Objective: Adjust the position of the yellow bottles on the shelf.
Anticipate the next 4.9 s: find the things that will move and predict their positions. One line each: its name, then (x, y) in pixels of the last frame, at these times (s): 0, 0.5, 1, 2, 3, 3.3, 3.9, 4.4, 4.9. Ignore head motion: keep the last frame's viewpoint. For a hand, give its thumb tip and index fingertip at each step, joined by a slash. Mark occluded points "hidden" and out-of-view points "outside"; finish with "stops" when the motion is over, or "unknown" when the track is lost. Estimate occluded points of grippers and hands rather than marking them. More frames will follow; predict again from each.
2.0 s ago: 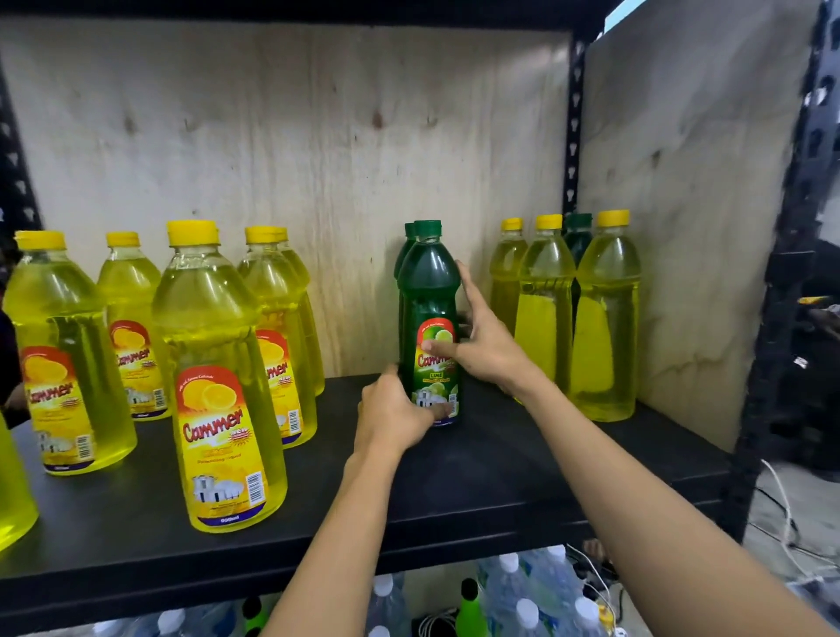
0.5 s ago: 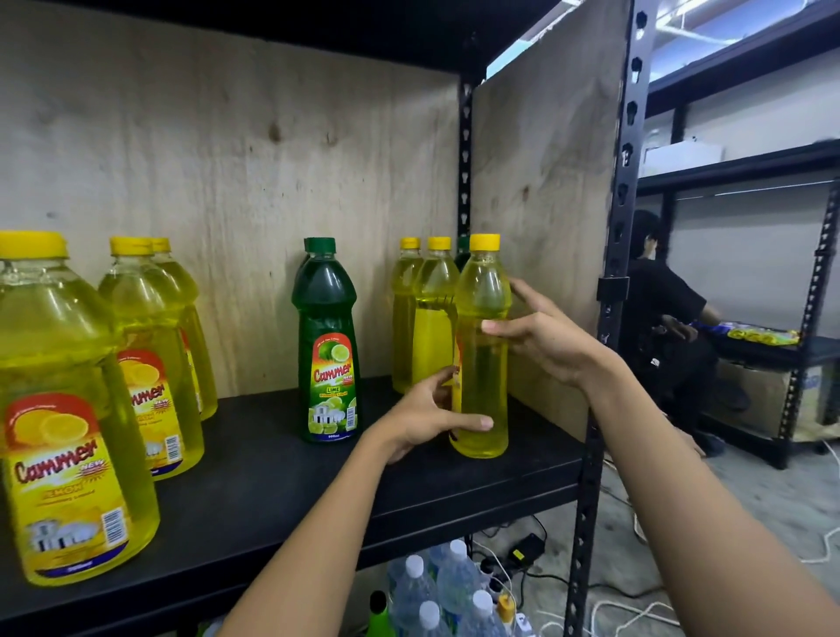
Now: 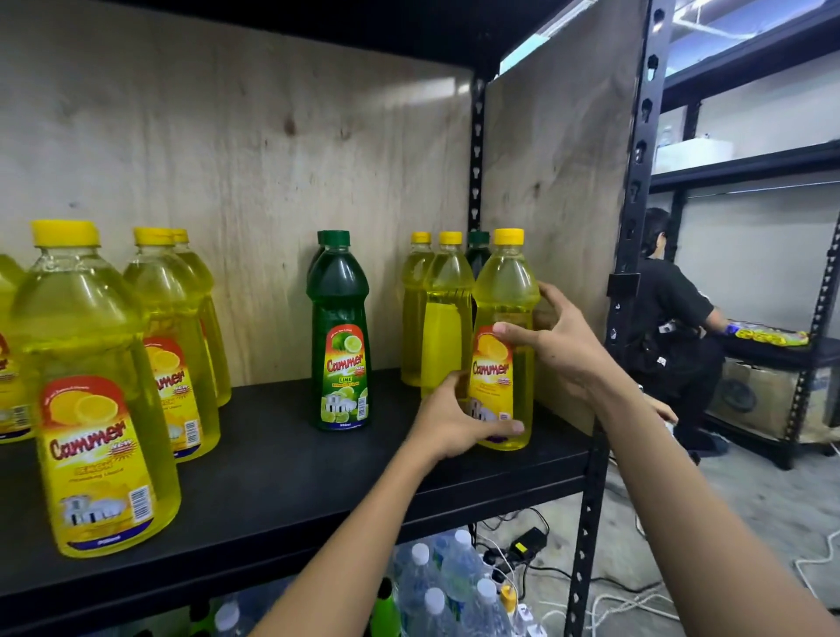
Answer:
left hand: (523, 426)/(473, 374) (519, 426)/(457, 381) (497, 437)/(456, 384) (455, 360)/(426, 327) (454, 359)/(424, 326) (449, 343)/(430, 329) (453, 344)/(431, 335) (463, 363)/(427, 339) (466, 366)/(419, 343)
right hand: (491, 330)/(516, 286) (507, 329)/(496, 305) (506, 326)/(497, 308) (493, 297)/(490, 298) (435, 262)/(456, 262) (450, 259)/(447, 255) (450, 268)/(450, 264) (468, 267)/(444, 249) (472, 265)/(440, 245)

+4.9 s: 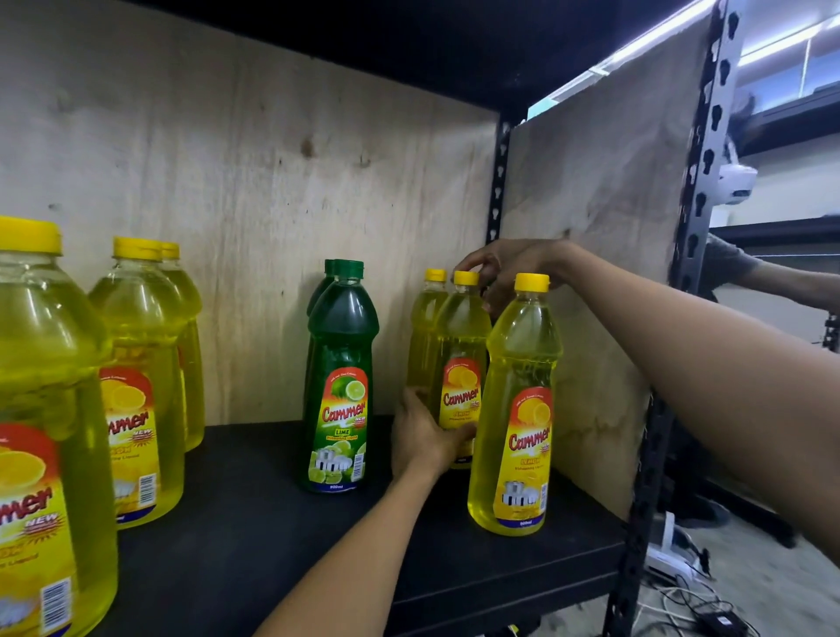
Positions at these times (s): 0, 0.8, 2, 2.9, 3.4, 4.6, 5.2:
yellow dish soap bottle: (425, 348) (425, 348) (420, 348) (413, 352) (408, 355) (436, 364) (436, 364)
left hand: (479, 423)/(426, 391) (404, 403)/(395, 374) (428, 385)/(410, 375) (433, 381)/(399, 367) (431, 389)/(407, 366) (475, 449)/(444, 401) (459, 263)/(452, 236)
right hand: (495, 310)/(459, 285) (451, 267)/(439, 259) (421, 293)/(434, 280) (442, 295)/(422, 286) (433, 311)/(424, 291) (469, 289)/(450, 281) (516, 296)/(513, 298)

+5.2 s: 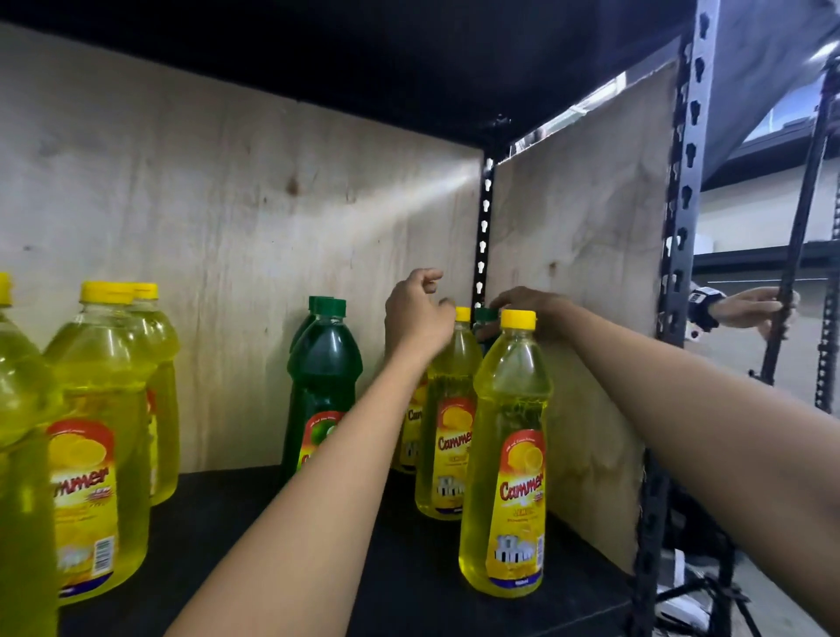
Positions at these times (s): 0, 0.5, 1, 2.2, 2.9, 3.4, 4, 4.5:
green dish soap bottle: (484, 335) (486, 336) (508, 267) outside (332, 473) (322, 497) (316, 517) (300, 497)
left hand: (444, 299)/(437, 271) (436, 314)/(442, 291) (466, 272)/(451, 236) (506, 193)/(466, 132) (378, 507)/(311, 427) (382, 531)/(313, 449) (352, 561)/(323, 484) (340, 576)/(288, 482)
right hand: (504, 330)/(502, 332) (503, 326)/(503, 316) (487, 223)/(512, 204) outside (308, 326)/(367, 305) (288, 362)/(353, 351) (354, 388)/(340, 355) (343, 458)/(364, 406)

